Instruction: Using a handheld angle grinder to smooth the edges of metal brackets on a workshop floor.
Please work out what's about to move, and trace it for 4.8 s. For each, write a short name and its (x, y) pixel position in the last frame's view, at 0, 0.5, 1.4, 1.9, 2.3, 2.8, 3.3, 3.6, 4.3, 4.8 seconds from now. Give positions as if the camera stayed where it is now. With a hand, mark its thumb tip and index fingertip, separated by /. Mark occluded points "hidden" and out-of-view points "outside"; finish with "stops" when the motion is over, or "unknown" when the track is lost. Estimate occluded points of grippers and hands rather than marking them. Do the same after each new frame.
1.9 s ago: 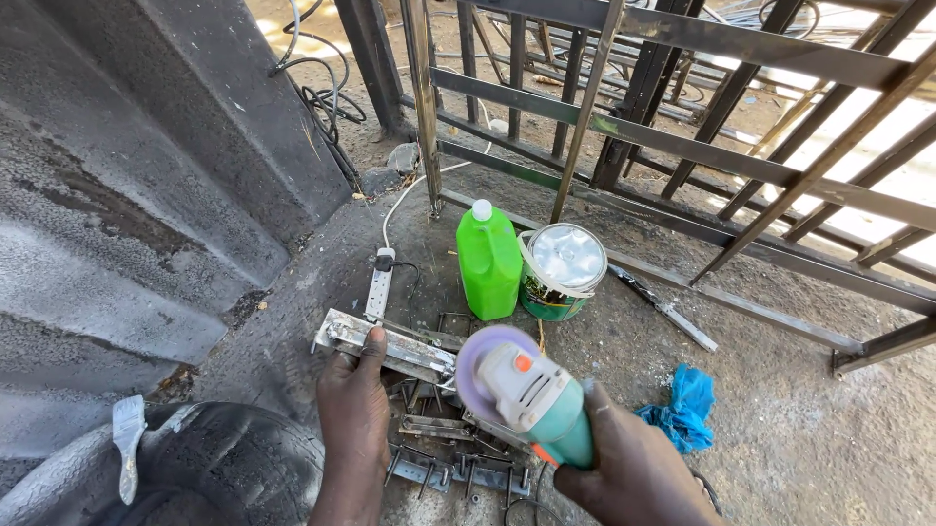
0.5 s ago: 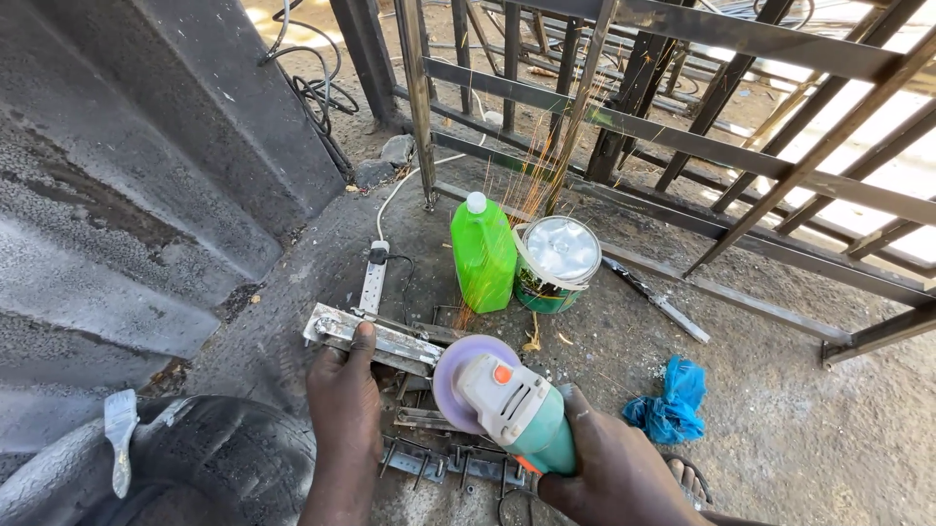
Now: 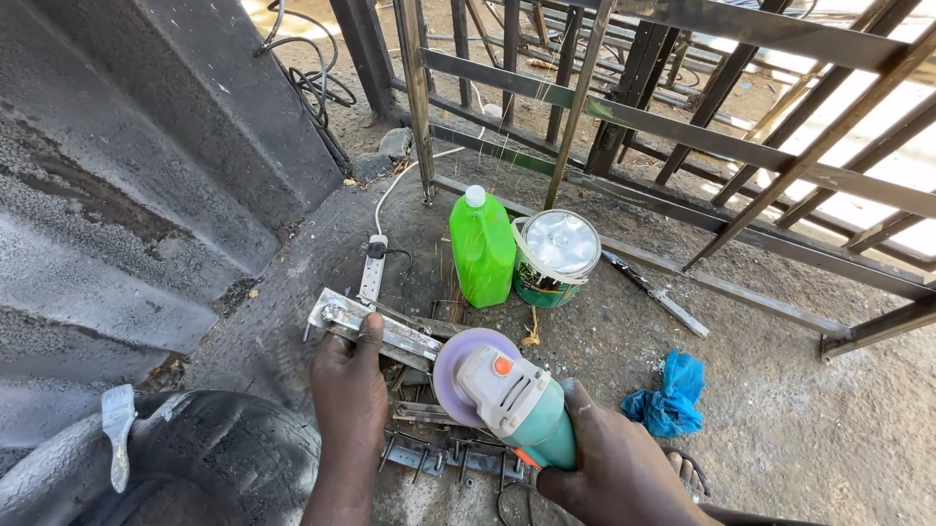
teal angle grinder: (518, 403) (535, 390) (529, 397) (529, 398) (533, 397) (531, 397) (548, 350) (525, 369) (539, 357) (522, 386)
welded metal bracket: (377, 333) (371, 331) (380, 325) (391, 328) (387, 334) (383, 337) (387, 349) (400, 352) (379, 342) (385, 333)
left hand: (373, 316)/(373, 347) (364, 318)/(347, 349) (396, 322)/(377, 370) (404, 328)/(386, 375) (397, 331)/(388, 364) (378, 331)/(356, 340) (367, 325)/(372, 342) (386, 333)/(395, 358) (365, 319)/(366, 340) (385, 319)/(389, 335)
right hand: (545, 483)/(556, 412) (555, 464)/(574, 406) (549, 431)/(513, 438) (551, 438)/(525, 456) (555, 440)/(528, 461) (554, 440)/(523, 457) (544, 425)/(547, 357) (538, 440)/(539, 379) (551, 433)/(561, 384) (542, 458)/(555, 411)

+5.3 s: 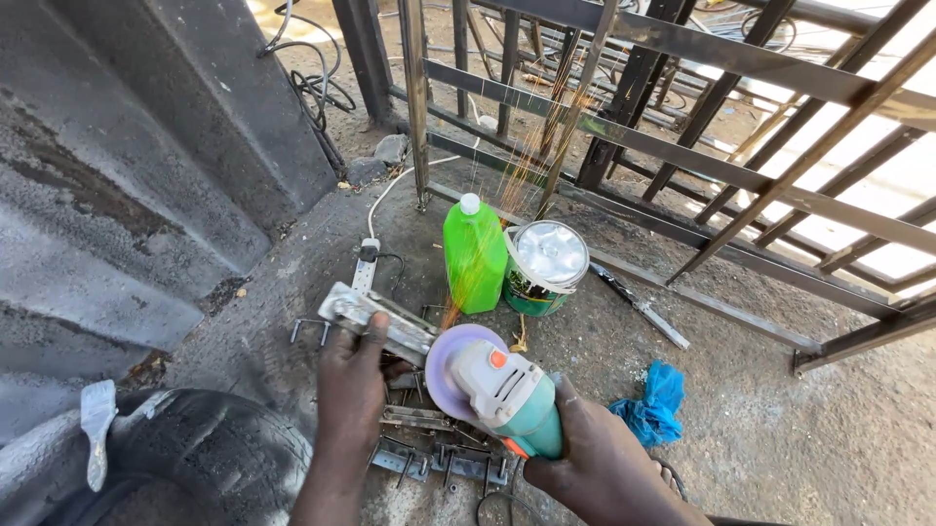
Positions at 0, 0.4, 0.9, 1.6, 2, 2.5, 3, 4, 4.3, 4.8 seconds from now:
teal angle grinder: (509, 397) (534, 374) (532, 376) (529, 378) (524, 385) (522, 388) (523, 389) stops
welded metal bracket: (380, 324) (365, 337) (412, 356) (418, 363) (406, 359) (392, 348) (391, 345) stops
left hand: (383, 316)/(382, 320) (318, 313)/(350, 297) (369, 321)/(386, 314) (380, 327)/(390, 325) (365, 325)/(378, 312) (345, 322)/(384, 303) (346, 321)/(360, 302) (335, 322)/(359, 295) (338, 319)/(369, 285) (344, 320)/(361, 296)
right hand: (530, 467)/(543, 415) (547, 454)/(547, 394) (544, 453)/(544, 390) (539, 451)/(548, 393) (536, 460)/(551, 416) (535, 465)/(541, 403) (537, 467)/(538, 408) (531, 478)/(530, 415) (533, 478)/(528, 409) (537, 478)/(538, 407)

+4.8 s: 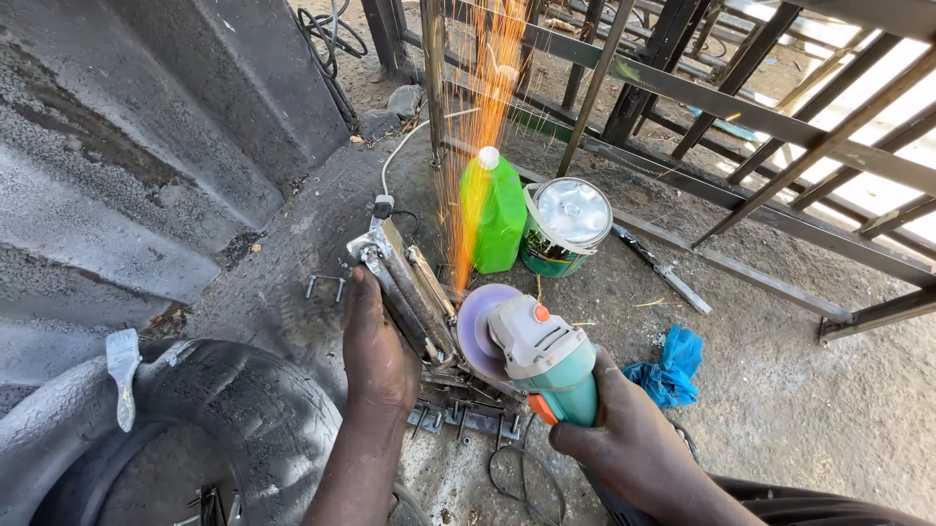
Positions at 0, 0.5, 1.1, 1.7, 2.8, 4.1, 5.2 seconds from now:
teal angle grinder: (546, 355) (544, 353) (547, 348) (549, 344) (559, 328) (546, 348) (551, 340)
welded metal bracket: (405, 295) (405, 298) (416, 310) (428, 323) (440, 321) (427, 326) (433, 327)
left hand: (360, 272)/(376, 249) (363, 272)/(361, 267) (368, 279)/(392, 267) (382, 294)/(409, 297) (389, 295)/(416, 290) (379, 292)/(410, 278) (388, 293)/(419, 287)
right hand: (557, 436)/(559, 367) (557, 432)/(569, 376) (560, 426)/(580, 379) (561, 420)/(579, 366) (566, 406)/(582, 355) (562, 424)/(584, 374) (563, 418)/(578, 341)

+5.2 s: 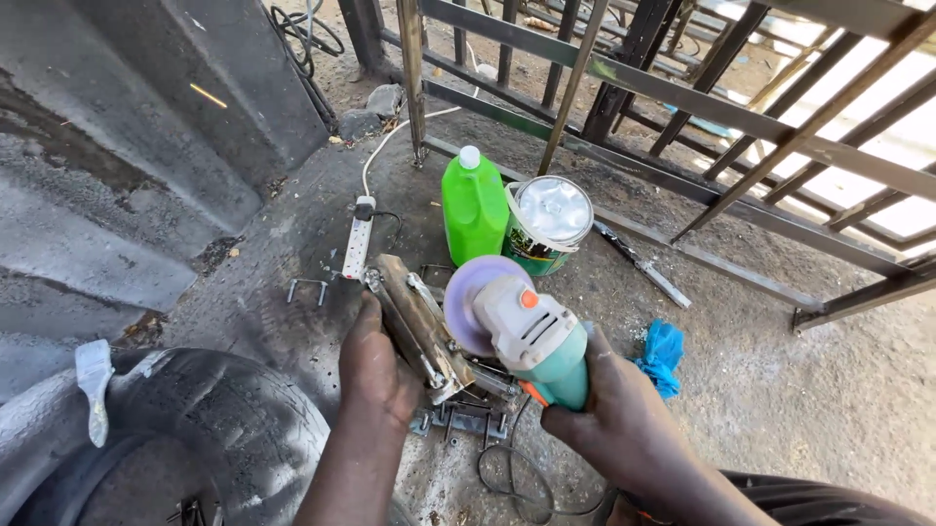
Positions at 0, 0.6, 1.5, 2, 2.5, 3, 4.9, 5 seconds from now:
teal angle grinder: (537, 339) (521, 352) (532, 393) (534, 393) (530, 369) (534, 353) hidden (536, 344)
welded metal bracket: (418, 329) (406, 325) (375, 299) (376, 298) (349, 298) (247, 346) hidden hidden
welded metal bracket: (418, 424) (418, 424) (418, 424) (418, 424) (418, 424) (418, 424) (371, 399) (364, 394)
left hand: (371, 295)/(403, 288) (357, 295)/(382, 288) (327, 277)/(358, 257) (330, 279)/(360, 263) (288, 278)/(324, 252) (235, 329)/(232, 318) (386, 405)/(377, 417) (358, 395)/(363, 403)
right hand: (551, 416)/(564, 339) (544, 425)/(558, 374) (560, 462)/(532, 406) (568, 464)/(524, 407) (549, 438)/(549, 371) (533, 421)/(530, 371) unknown

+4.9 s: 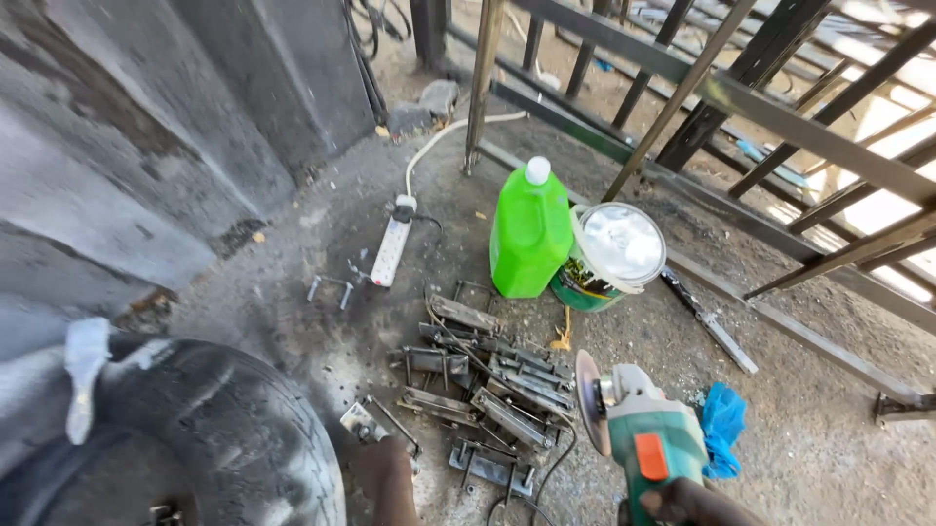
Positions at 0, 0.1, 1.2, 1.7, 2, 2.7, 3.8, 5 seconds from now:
teal angle grinder: hidden (638, 447) (660, 440) (689, 479) (696, 491) (681, 484) (713, 472) (672, 459)
welded metal bracket: (380, 432) (375, 428) (440, 375) (530, 407) (535, 405) (537, 421) (503, 423) (502, 411)
left hand: (397, 443)/(382, 454) (367, 429)/(370, 437) (448, 319)/(441, 335) (527, 331)/(536, 335) (531, 333)/(548, 333) (542, 348)/(559, 357) (509, 341)/(481, 327) (506, 347)/(513, 368)

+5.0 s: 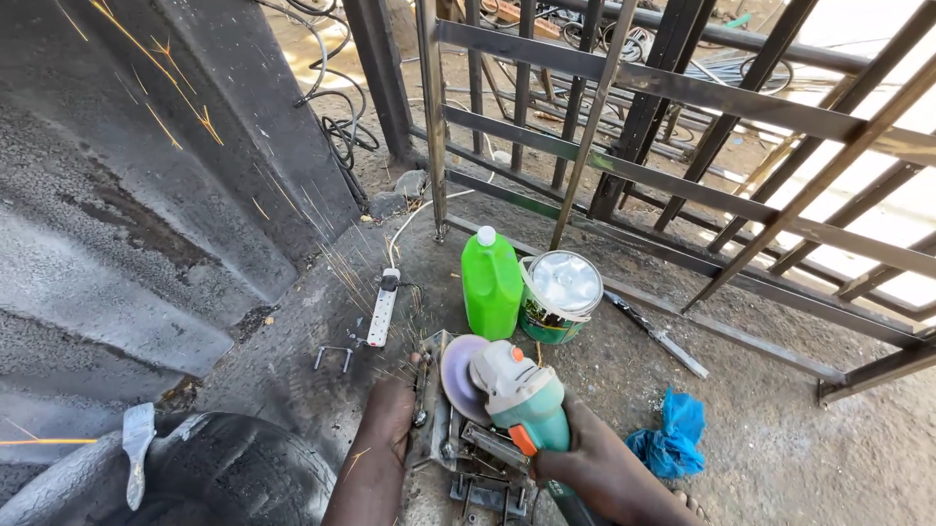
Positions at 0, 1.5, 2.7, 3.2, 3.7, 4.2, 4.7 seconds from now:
teal angle grinder: (524, 397) (509, 426) (516, 422) (518, 414) (530, 413) (520, 412) (513, 423)
welded metal bracket: (436, 400) (415, 394) (417, 395) (389, 375) (391, 366) (379, 357) (372, 352)
left hand: (422, 351)/(437, 369) (413, 353)/(423, 359) (389, 352)/(399, 386) (347, 351)/(380, 360) (343, 325)/(357, 341) (320, 331)/(368, 328) (312, 326)/(356, 313)
right hand: (530, 465)/(526, 403) (529, 500)/(516, 435) (539, 492)/(518, 425) (522, 483)/(525, 415) (519, 478)/(524, 434) (514, 486)/(514, 420) (521, 502)/(514, 423)

